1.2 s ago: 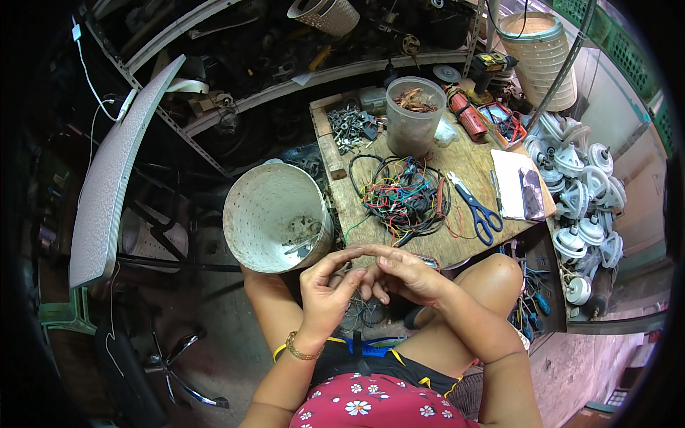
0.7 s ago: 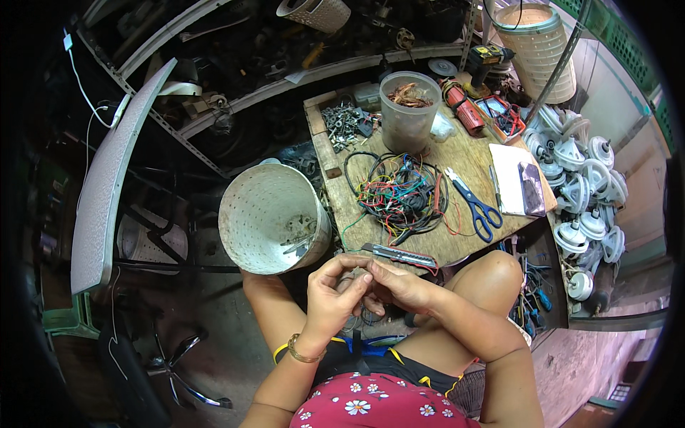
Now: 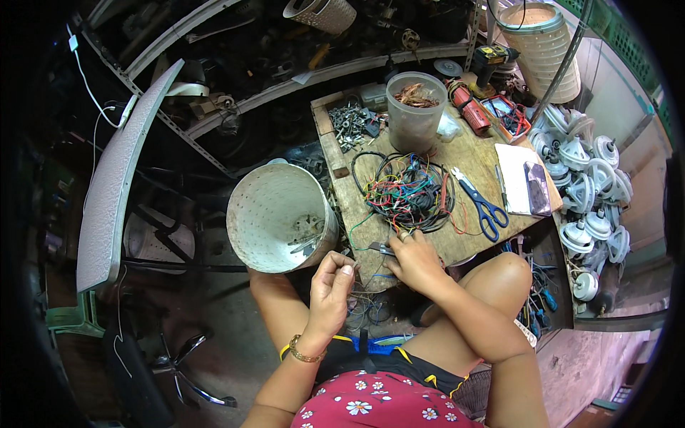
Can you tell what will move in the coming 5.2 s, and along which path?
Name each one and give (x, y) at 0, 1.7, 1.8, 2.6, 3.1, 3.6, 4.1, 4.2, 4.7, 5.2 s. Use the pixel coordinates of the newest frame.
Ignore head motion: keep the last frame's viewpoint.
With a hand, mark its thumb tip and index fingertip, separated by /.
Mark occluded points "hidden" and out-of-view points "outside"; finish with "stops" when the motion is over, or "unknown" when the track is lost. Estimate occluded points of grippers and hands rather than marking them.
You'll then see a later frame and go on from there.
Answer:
red utility knife: (392, 251) (360, 279) (360, 279) (397, 261) (396, 277) (394, 268) (401, 262) (398, 267) (397, 280) (400, 271)
thin grey-sheathed copper wire: (361, 291) (347, 271) (347, 271) (365, 275) (362, 272) (363, 270) (366, 270) (362, 271) (367, 262) (369, 260)
left hand: (353, 268)/(354, 268) (356, 276)/(346, 273) (357, 276)/(346, 273) (360, 277)/(359, 280) (363, 275)/(355, 270) (360, 271)/(357, 271) (354, 267)/(359, 269) (353, 266)/(357, 270) (363, 271)/(359, 257) (367, 264)/(365, 261)
right hand: (391, 259)/(393, 243) (361, 287)/(357, 264) (361, 288)/(357, 264) (372, 274)/(371, 273) (368, 268)/(367, 274) (367, 270)/(366, 259) (374, 262)/(372, 255) (369, 270)/(370, 261) (379, 256)/(383, 259) (375, 263)/(378, 262)

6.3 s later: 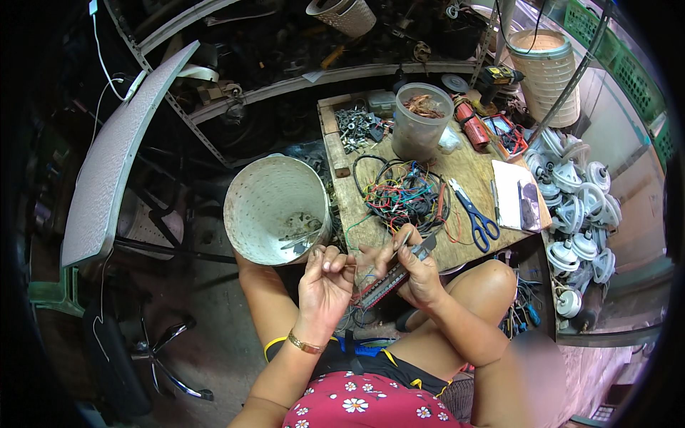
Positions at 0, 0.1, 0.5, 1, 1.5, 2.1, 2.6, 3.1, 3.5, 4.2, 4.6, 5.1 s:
red utility knife: (393, 278) (391, 282) (422, 278) (371, 274) (381, 272) (379, 288) (394, 263) (411, 251) (370, 274) stops
thin grey-sheathed copper wire: (364, 259) (368, 268) (316, 275) (318, 274) (304, 270) (332, 275) (356, 272) (353, 266) (352, 269) (356, 274) (357, 278) (356, 282)
left hand: (315, 248)/(321, 254) (323, 251)/(328, 258) (252, 255)/(256, 270) (270, 249)/(279, 252) (268, 253)/(273, 240) (273, 249)/(281, 246) (349, 277)/(348, 266) (349, 273)/(351, 274) (351, 269)/(350, 272) (354, 277)/(351, 278) (351, 283)/(350, 284) (345, 293)/(346, 293)
right hand: (406, 248)/(399, 248) (412, 242)/(403, 245) (434, 222)/(431, 229) (345, 277)/(336, 252) (355, 279)/(350, 269) (347, 285)/(340, 284) (367, 270)/(374, 263) (387, 249)/(391, 228) (361, 273)/(355, 263) (364, 274)/(360, 266) stops

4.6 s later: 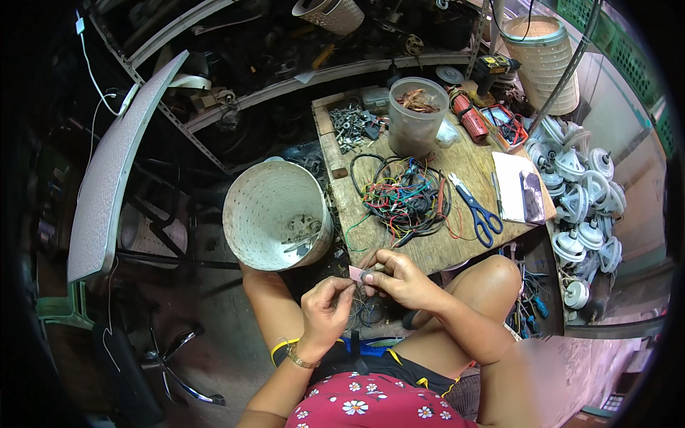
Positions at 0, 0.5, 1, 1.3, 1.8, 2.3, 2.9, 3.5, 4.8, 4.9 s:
red utility knife: (372, 279) (372, 279) (376, 275) (411, 237) (376, 286) (402, 270) (422, 236) stops
thin grey-sheathed copper wire: (356, 281) (356, 286) (357, 286) (354, 295) (349, 292) (369, 280) (349, 272) (349, 266) (372, 256) (361, 254)
left hand: (350, 287)/(349, 288) (346, 297)/(346, 297) (347, 303)/(345, 303) (334, 312)/(334, 313) (341, 298)/(340, 295) (357, 302)/(354, 301) (339, 280)/(337, 282) (341, 247)/(344, 243) (347, 239)/(349, 223) (351, 234)/(352, 218)
right hand: (365, 276)/(359, 271) (365, 277)/(360, 274) (370, 270)/(365, 267) (402, 233)/(400, 229) (355, 296)/(357, 289) (392, 220)/(390, 226) (363, 260)/(365, 245) (357, 274)/(350, 266) (368, 234)/(364, 194) (360, 243)/(358, 198)

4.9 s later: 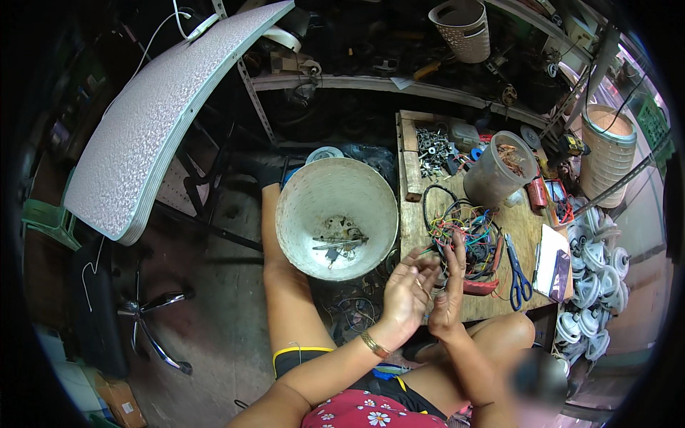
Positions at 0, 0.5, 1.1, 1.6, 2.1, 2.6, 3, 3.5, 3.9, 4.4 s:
thin grey-sheathed copper wire: (428, 292) (433, 281) (440, 268) (533, 151) hidden hidden hidden hidden hidden hidden
white perforated plastic basket: (336, 219) (336, 219) (336, 219) (336, 219) (336, 219) (336, 219) (336, 219) (320, 242) (294, 211) (269, 164)
small black scrap part: hidden hidden hidden hidden (340, 238) (378, 208) (499, 130) hidden hidden hidden
left hand: (415, 266)/(420, 250) (413, 278)/(436, 263) (402, 256)/(443, 246) (351, 226)/(349, 224) (345, 237)/(343, 234) (376, 219)/(378, 214) (496, 140)/(499, 122) (276, 232)/(277, 225) (239, 232)/(249, 223) (231, 213)/(236, 201)
right hand: (447, 288)/(449, 240) (442, 283)/(440, 230) (434, 270)/(444, 259) (534, 151)/(536, 143) (535, 231)/(537, 229) (515, 240)/(517, 234) (497, 252)/(499, 245) (430, 304)/(440, 288) (446, 158)/(451, 156) (368, 204)/(367, 202)

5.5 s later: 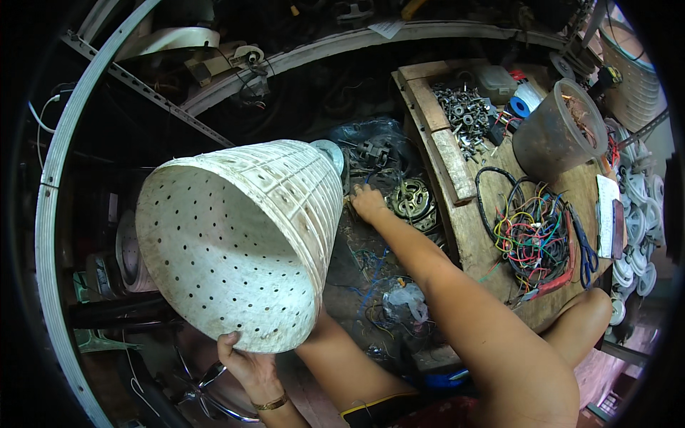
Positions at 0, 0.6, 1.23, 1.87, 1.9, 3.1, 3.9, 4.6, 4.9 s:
red utility knife: (548, 286) (548, 286) (548, 286) (548, 286) (548, 286) (548, 286) (533, 291) (631, 244) (637, 225)
white perforated plastic basket: (244, 238) (248, 248) (328, 244) (334, 208) (336, 205) stops
grey metal scrap piece: hidden (397, 177) (307, 117) hidden hidden hidden hidden hidden hidden
left hand: (236, 337)/(228, 304) (238, 348)/(236, 308) (293, 325)/(295, 291) (293, 264)/(300, 252) (294, 257)/(302, 248) (369, 403)/(361, 394) (467, 300)/(466, 290) (516, 310)/(510, 308) (513, 283)/(505, 281)
right hand: (356, 203)/(353, 198) (404, 177)/(396, 162) (337, 148)/(341, 100) (565, 163)/(561, 144) (584, 165)/(582, 149) (608, 220)/(632, 200) (536, 291)/(542, 272) (633, 223)/(629, 213) (634, 215)/(631, 211)

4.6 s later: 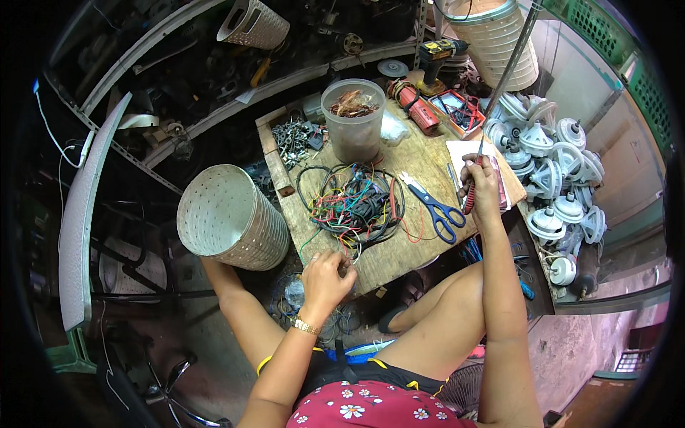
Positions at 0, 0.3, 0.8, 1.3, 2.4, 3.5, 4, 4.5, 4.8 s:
red utility knife: (472, 184) (488, 166) (509, 188) (395, 188) (459, 131) (388, 205) stops
blue-handled scissors: (435, 208) (435, 208) (435, 208) (435, 208) (435, 208) (443, 217) (366, 308) (355, 296) (356, 295)
red wire with black connector: hidden hidden hidden (347, 188) (413, 202) (256, 283) (310, 260) (323, 267) (323, 267)
left hand: (350, 265)/(342, 263) (340, 244)/(332, 243) (324, 225)/(323, 225) (339, 204)/(338, 202) (397, 209)/(405, 202) (245, 286)/(245, 278) (309, 262)/(306, 255) (322, 267)/(320, 261) (313, 265)/(315, 260)
right hand: (469, 165)/(464, 159) (482, 159)/(480, 157) (507, 198)/(507, 193) (369, 194)/(366, 179) (437, 132)/(432, 141) (455, 225)/(460, 222) (365, 337)/(362, 312) (348, 315)/(360, 300) (350, 316)/(363, 300)

